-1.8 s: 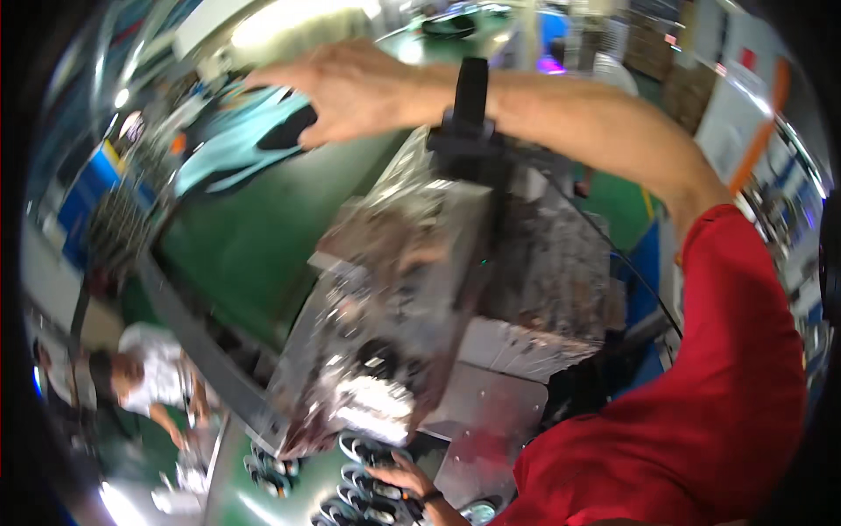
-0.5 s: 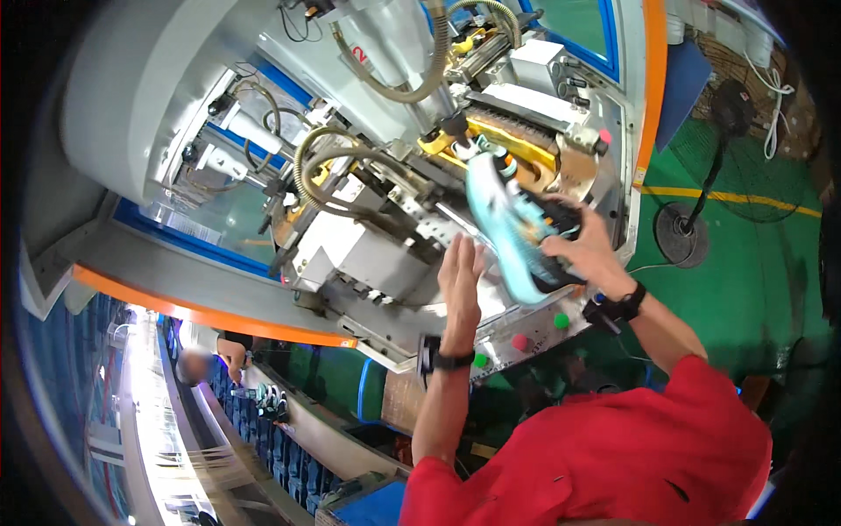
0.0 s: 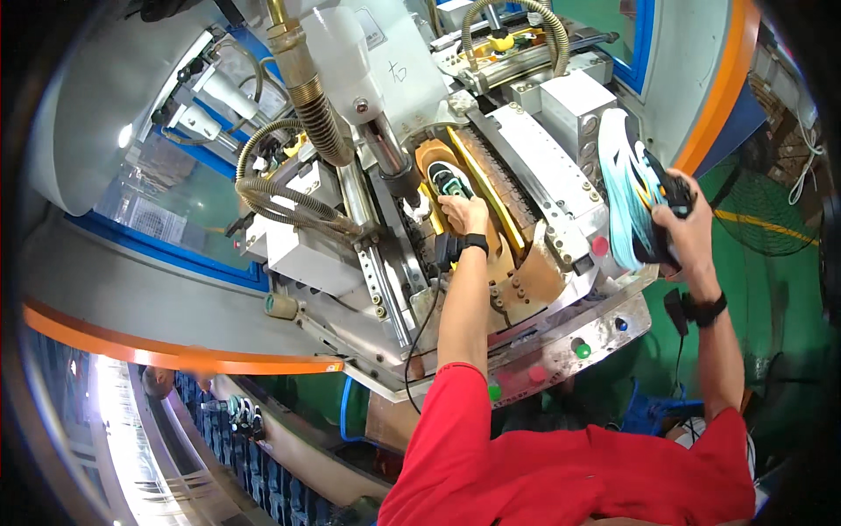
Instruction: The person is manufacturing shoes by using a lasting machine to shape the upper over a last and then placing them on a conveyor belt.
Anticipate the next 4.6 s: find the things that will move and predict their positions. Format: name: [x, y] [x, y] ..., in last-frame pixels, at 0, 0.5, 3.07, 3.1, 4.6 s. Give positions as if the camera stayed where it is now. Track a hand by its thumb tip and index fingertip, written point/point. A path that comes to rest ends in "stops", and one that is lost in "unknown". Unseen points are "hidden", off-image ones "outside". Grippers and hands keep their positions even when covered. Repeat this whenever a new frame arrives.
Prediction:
black and turquoise sneaker: [640, 193] [458, 195] hidden hidden hidden
black and turquoise sneaker: [451, 185] [439, 335] outside stops
left hand: [469, 197]/[446, 198] [429, 374]/[430, 356] outside outside [473, 206]/[446, 212]
right hand: [658, 204]/[666, 168] [449, 177]/[456, 162] unknown

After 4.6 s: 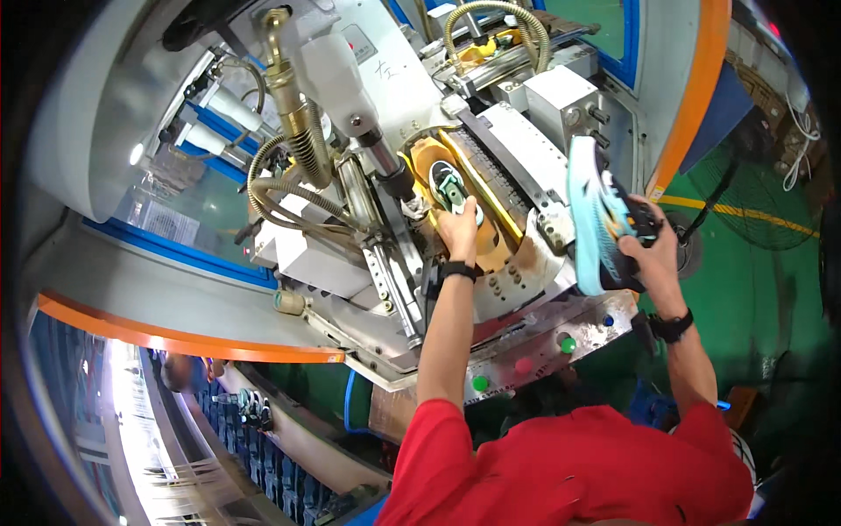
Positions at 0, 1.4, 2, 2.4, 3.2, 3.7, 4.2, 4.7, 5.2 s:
black and turquoise sneaker: [608, 220] [428, 215] [428, 215] [428, 215] hidden hidden hidden hidden hidden
black and turquoise sneaker: [449, 189] [414, 458] [423, 459] [447, 474] outside outside outside outside outside
left hand: [469, 202]/[444, 209] [415, 492]/[418, 480] [426, 487]/[427, 477] [454, 500]/[455, 489] outside outside outside outside outside
right hand: [623, 242]/[630, 202] [475, 381]/[467, 373] [356, 131]/[368, 83] [323, 83]/[330, 55] [262, 362]/[244, 356] unknown

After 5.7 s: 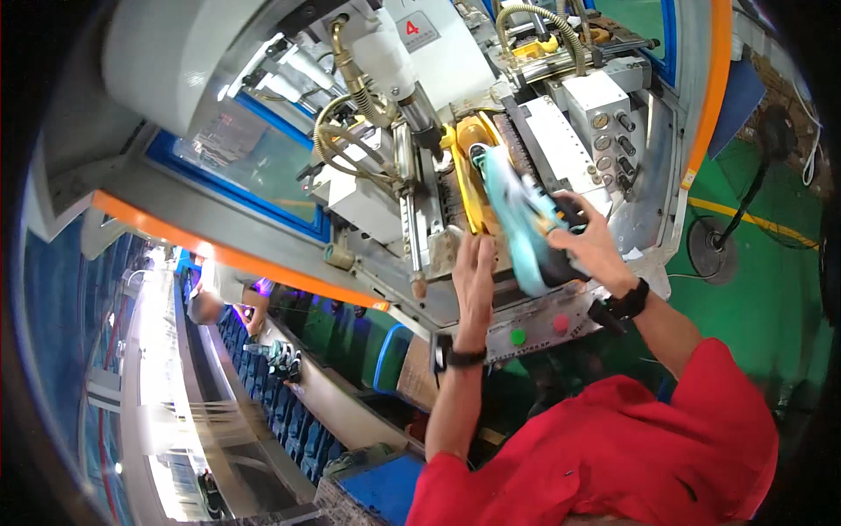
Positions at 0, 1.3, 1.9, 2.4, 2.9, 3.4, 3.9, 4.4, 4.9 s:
black and turquoise sneaker: [532, 224] [483, 166] [487, 175] hidden hidden hidden hidden hidden hidden
black and turquoise sneaker: [478, 158] [391, 396] [463, 482] outside outside outside stops
black and turquoise sneaker: hidden hidden hidden outside outside outside outside [376, 385] [592, 169]
left hand: [483, 241]/[481, 232] [403, 425]/[393, 418] [482, 488]/[479, 481] outside outside outside outside [373, 420]/[369, 397] [524, 172]/[505, 177]
right hand: [552, 238]/[554, 204] [475, 162]/[483, 145] [498, 328]/[494, 326] [285, 480]/[270, 479] outside outside outside [397, 420]/[376, 364] [607, 182]/[611, 149]

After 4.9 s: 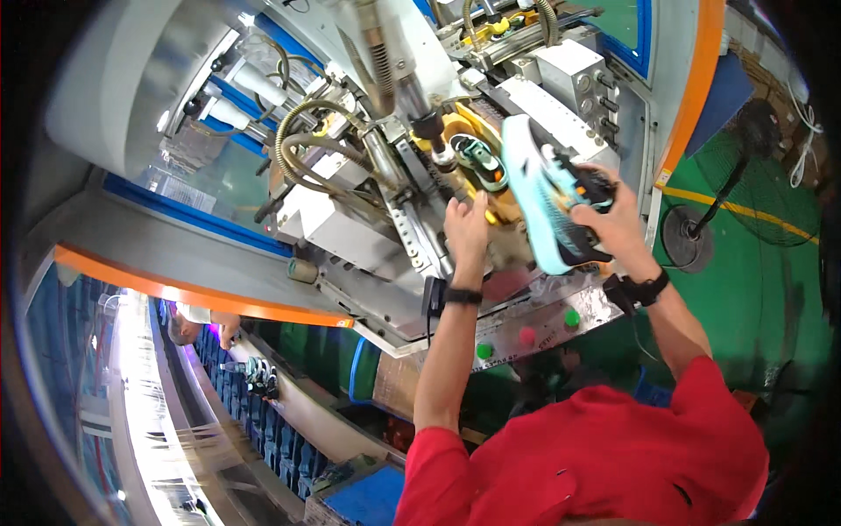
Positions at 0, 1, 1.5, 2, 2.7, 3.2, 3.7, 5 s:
black and turquoise sneaker: [478, 159] [387, 330] [397, 451] [450, 510] outside outside outside hidden
black and turquoise sneaker: [559, 195] [450, 177] [446, 187] [446, 187] hidden hidden hidden hidden
black and turquoise sneaker: hidden hidden hidden hidden hidden hidden outside [500, 251]
left hand: [484, 193]/[464, 195] [392, 378]/[382, 357] [423, 475]/[414, 472] [473, 507]/[471, 502] outside outside outside [451, 270]/[436, 257]
right hand: [575, 212]/[582, 172] [442, 164]/[446, 156] [421, 293]/[407, 286] [465, 341]/[457, 339] outside outside outside [521, 261]/[524, 217]

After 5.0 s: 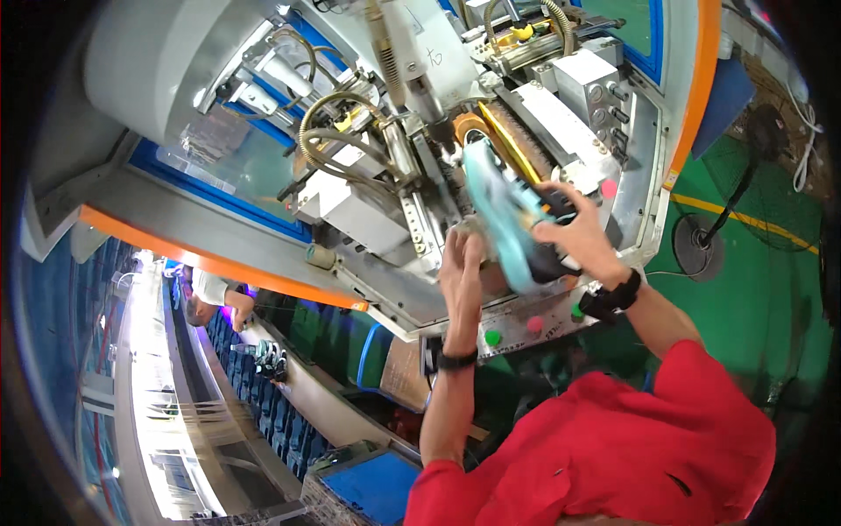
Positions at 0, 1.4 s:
black and turquoise sneaker: [516, 220] [448, 165]
left hand: [469, 240]/[454, 231] [385, 443]/[389, 440]
right hand: [536, 229]/[539, 189] [443, 184]/[443, 165]

